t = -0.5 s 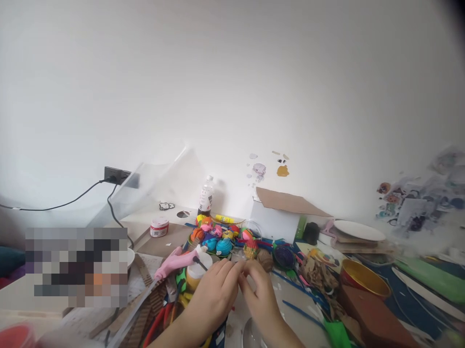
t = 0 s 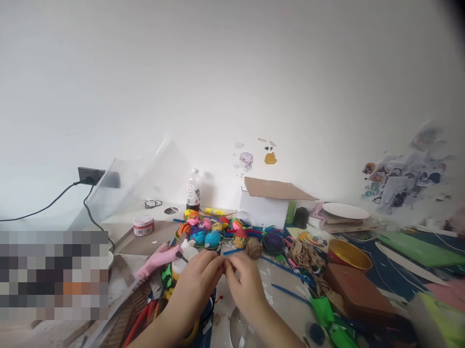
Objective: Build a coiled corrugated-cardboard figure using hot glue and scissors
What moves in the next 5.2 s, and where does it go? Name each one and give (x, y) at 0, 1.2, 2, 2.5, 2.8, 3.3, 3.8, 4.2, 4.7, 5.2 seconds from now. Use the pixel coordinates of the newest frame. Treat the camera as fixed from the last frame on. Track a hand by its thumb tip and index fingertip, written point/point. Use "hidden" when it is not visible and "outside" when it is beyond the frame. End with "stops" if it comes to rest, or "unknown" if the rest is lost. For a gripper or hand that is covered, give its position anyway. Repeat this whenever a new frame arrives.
brown coiled cardboard ball: (254, 247) (254, 247) (254, 247) (253, 247) (253, 246) (239, 243) (225, 248) (224, 254) (208, 268) (206, 268)
left hand: (223, 266)/(227, 264) (206, 248)/(207, 247) (196, 239)/(195, 241) (188, 240)/(193, 246) (191, 242)/(195, 244) (211, 249)/(211, 238) (217, 262)/(218, 237) (222, 269)/(223, 239) (215, 292)/(214, 239) (194, 274)/(203, 235)
right hand: (227, 261)/(224, 275) (245, 244)/(235, 254) (271, 235)/(264, 236) (255, 254)/(253, 237) (253, 251)/(254, 237) (240, 255)/(247, 235) (230, 268)/(238, 239) (229, 270)/(233, 236) (214, 285)/(217, 247) (209, 289)/(218, 246)

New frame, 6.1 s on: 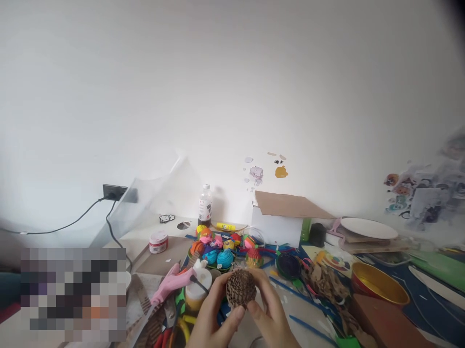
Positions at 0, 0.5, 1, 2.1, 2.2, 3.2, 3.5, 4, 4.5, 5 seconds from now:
brown coiled cardboard ball: (240, 288) (258, 279) (256, 279) (256, 280) (256, 281) stops
green coiled cardboard cone: (222, 292) (222, 292) (222, 292) (222, 292) (222, 292) (220, 293) (218, 268) (227, 277) (236, 288) (225, 272)
right hand: (251, 299)/(245, 271) (256, 288)/(257, 270) (254, 292)/(254, 271) (253, 288)/(253, 275) (253, 289)/(254, 275) (217, 306)/(217, 284) (220, 280)/(215, 266) (201, 279)/(202, 276) (244, 262)/(230, 264) (231, 281)/(228, 265)

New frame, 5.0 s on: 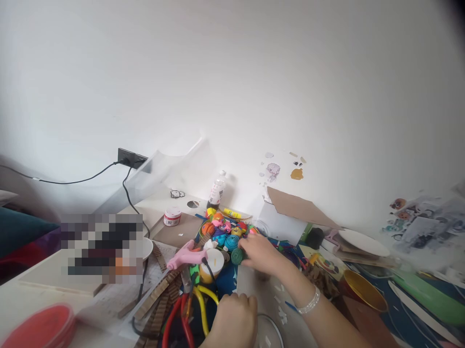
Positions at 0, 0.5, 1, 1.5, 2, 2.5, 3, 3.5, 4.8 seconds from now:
green coiled cardboard cone: (238, 256) (211, 254) (211, 254) (216, 252) (228, 244) (226, 242) (231, 251) (228, 252) (226, 262)
left hand: (247, 317)/(250, 316) (234, 311)/(239, 308) (236, 317)/(240, 314) (233, 285)/(239, 285) (231, 248)/(228, 235) (225, 239)/(234, 237) (227, 245)/(229, 238) (234, 248)/(235, 240) (233, 246)/(234, 247)
right hand: (242, 265)/(240, 250) (211, 262)/(210, 251) (217, 259)/(212, 250) (220, 257)/(221, 248) (239, 243)/(240, 251) (266, 230)/(260, 233) (241, 242)/(241, 256) (239, 248)/(246, 261) (241, 254)/(242, 270)

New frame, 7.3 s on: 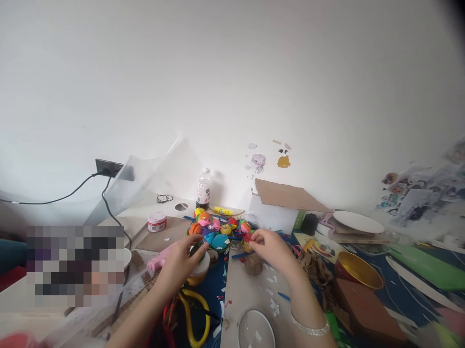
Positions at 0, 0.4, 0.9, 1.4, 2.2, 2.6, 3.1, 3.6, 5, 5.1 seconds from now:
brown coiled cardboard ball: (253, 264) (251, 261) (264, 256) (272, 254) (285, 252) (304, 247) (306, 249) (306, 248) (303, 251) (300, 251)
clear round plastic lid: (256, 332) (256, 332) (256, 332) (256, 332) (256, 332) (243, 319) (228, 303) (217, 287) stops
left hand: (209, 242)/(205, 238) (201, 245)/(201, 238) (223, 238)/(235, 238) (219, 237)/(236, 230) (275, 298)/(275, 289) (292, 331)/(283, 294) outside/(288, 307) (267, 267)/(265, 263) (268, 284)/(265, 274) (269, 286)/(267, 275)
right hand: (252, 244)/(250, 245) (253, 275)/(248, 256) (264, 264)/(261, 243) outside/(228, 311) (286, 257)/(285, 246) (306, 252)/(308, 242) (308, 252)/(309, 242) (309, 252)/(309, 242) (303, 253)/(304, 243) (303, 253)/(303, 243)

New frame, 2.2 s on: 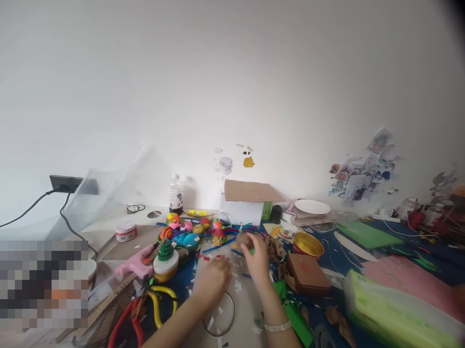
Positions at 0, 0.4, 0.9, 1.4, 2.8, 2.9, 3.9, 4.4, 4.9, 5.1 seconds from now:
brown coiled cardboard ball: (244, 241) (257, 234) (258, 235) (258, 234) (256, 237) (254, 238) (233, 257) stops
clear round plastic lid: (219, 313) (208, 304) (194, 293) (185, 282) stops
left hand: (235, 280)/(238, 273) (247, 302)/(245, 277) (249, 316)/(249, 286) (232, 257)/(232, 254) (234, 272)/(233, 264) (235, 273)/(234, 264) outside/(230, 318) unknown
right hand: (246, 245)/(246, 236) (259, 237)/(262, 229) (261, 237)/(263, 229) (261, 237)/(263, 229) (257, 239)/(259, 231) (257, 239)/(259, 231) (258, 329)/(252, 304) outside/(253, 322) (279, 322)/(269, 301) (278, 329)/(270, 317)

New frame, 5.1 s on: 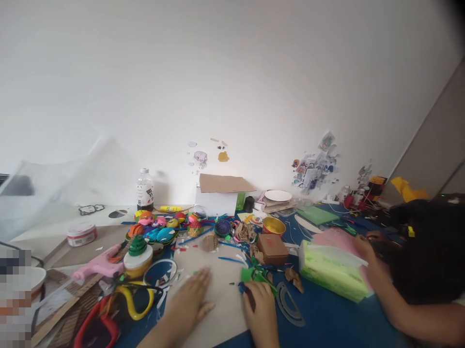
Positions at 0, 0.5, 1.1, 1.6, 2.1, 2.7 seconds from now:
left hand: (213, 303)/(213, 277) (233, 317)/(241, 287) (203, 302)/(209, 281) (204, 300)/(209, 281) (203, 303)/(209, 282) (200, 250)/(201, 248)
right hand: (248, 293)/(242, 286) (263, 299)/(260, 296) (259, 284)/(256, 282) (265, 278)/(264, 265) (263, 300)/(260, 291) (207, 249)/(204, 236)

